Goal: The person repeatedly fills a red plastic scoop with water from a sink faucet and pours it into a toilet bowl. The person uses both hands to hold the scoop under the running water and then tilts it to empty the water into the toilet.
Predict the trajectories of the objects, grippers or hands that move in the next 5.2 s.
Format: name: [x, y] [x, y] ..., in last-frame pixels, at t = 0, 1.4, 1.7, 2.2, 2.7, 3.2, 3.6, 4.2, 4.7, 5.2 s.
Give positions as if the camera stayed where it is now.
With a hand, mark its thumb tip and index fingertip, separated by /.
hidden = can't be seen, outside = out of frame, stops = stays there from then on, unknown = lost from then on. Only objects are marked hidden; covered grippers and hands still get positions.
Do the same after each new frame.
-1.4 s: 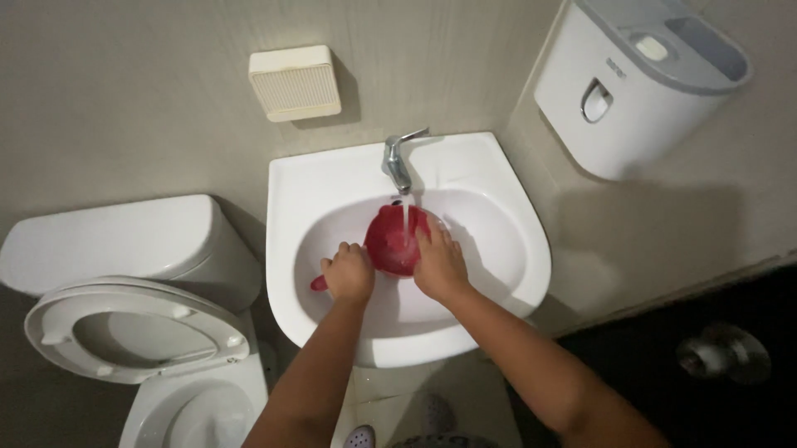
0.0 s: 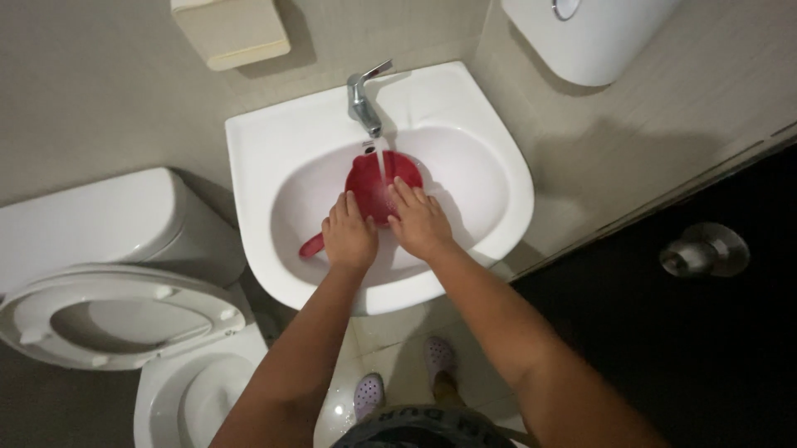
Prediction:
left hand: [369, 220]/[348, 191] [364, 218]/[343, 190] [363, 217]/[342, 191] [364, 216]/[346, 190] [371, 224]/[351, 181] [370, 228]/[345, 183] [374, 234]/[345, 187] [379, 236]/[362, 183] [377, 236]/[355, 183] [376, 237]/[355, 184]
right hand: [392, 220]/[392, 186] [398, 231]/[396, 200] [399, 232]/[398, 198] [400, 232]/[396, 199] [404, 243]/[381, 194] stops

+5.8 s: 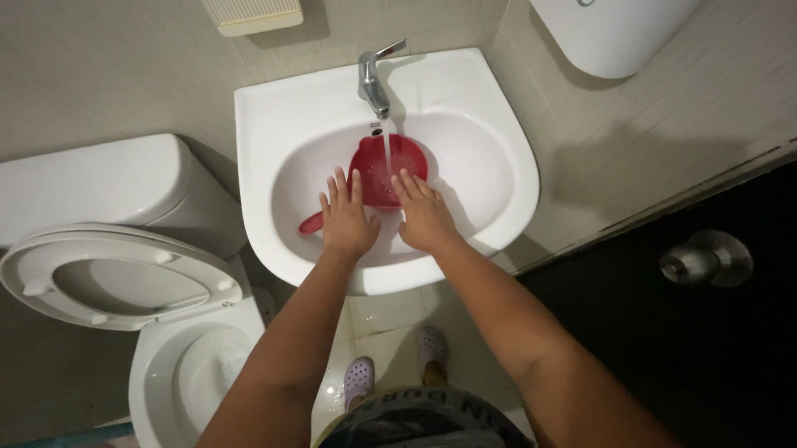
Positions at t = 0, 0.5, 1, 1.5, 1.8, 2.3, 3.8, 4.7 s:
red plastic scoop: [384, 174] [384, 174] [384, 174] [384, 174] [384, 174] [378, 172] [307, 290] outside
chrome faucet lever: [386, 51] [386, 51] [386, 51] [384, 61] [367, 75] [368, 67] stops
left hand: [374, 221]/[353, 170] [389, 204]/[361, 156] [376, 145]/[340, 94] [374, 142]/[341, 94] [371, 136]/[343, 97] [367, 188]/[342, 151] [254, 284]/[250, 281] outside
right hand: [404, 226]/[396, 176] [385, 180]/[398, 141] [375, 98]/[416, 44] [368, 107]/[406, 42] [369, 127]/[374, 66] [399, 168]/[396, 127] [330, 345]/[340, 326] outside

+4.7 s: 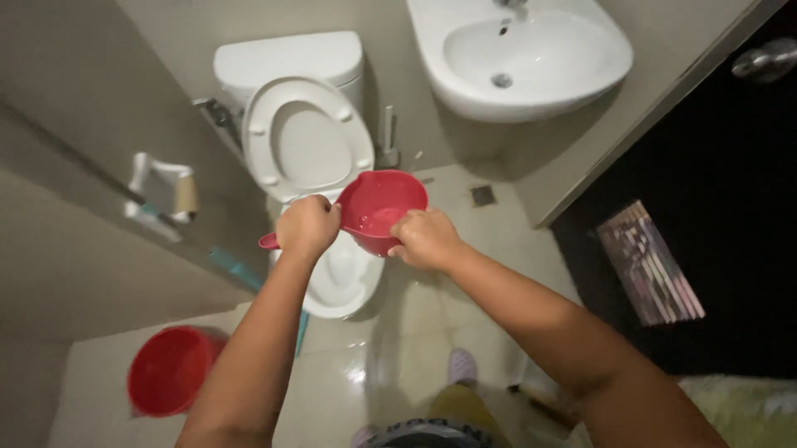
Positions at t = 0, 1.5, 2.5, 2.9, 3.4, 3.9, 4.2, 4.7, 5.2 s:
red plastic scoop: [377, 213] [273, 314] [260, 278] [290, 250] [401, 177] [471, 89] [492, 45] [525, 16] [519, 40]
left hand: [337, 207]/[328, 213] [248, 247]/[238, 271] [242, 258]/[233, 270] [263, 246]/[261, 251] [357, 180]/[353, 189] [428, 105]/[420, 113] [459, 64]/[446, 73] [489, 47]/[492, 25] [486, 66]/[486, 68]
right hand: [393, 255]/[396, 240] [279, 276]/[302, 279] [290, 310]/[292, 292] [327, 285]/[330, 271] [424, 220]/[428, 210] [458, 144]/[470, 132] [476, 100]/[486, 95] [506, 69]/[512, 70] [506, 82]/[508, 86]

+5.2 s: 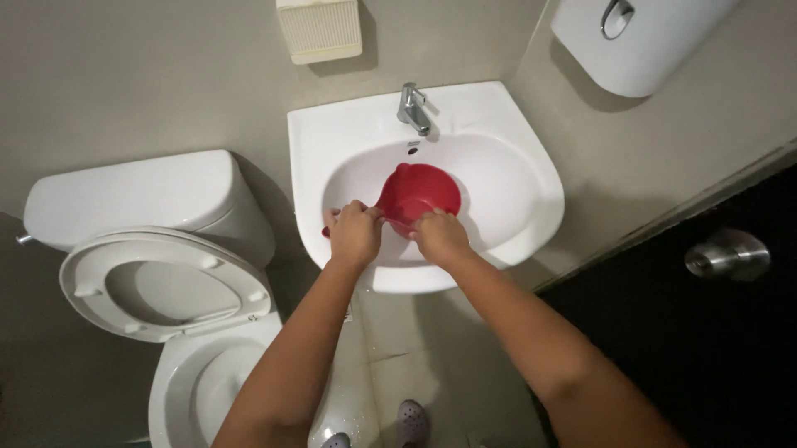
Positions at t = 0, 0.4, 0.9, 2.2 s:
red plastic scoop: [415, 199] [423, 197] [423, 196] [367, 227]
left hand: [380, 219]/[382, 216] [385, 217]/[389, 215] [387, 212]/[388, 211] [220, 267]/[194, 218]
right hand: [410, 234]/[416, 234] [416, 235]/[420, 235] [422, 233]/[418, 223] [256, 275]/[255, 221]

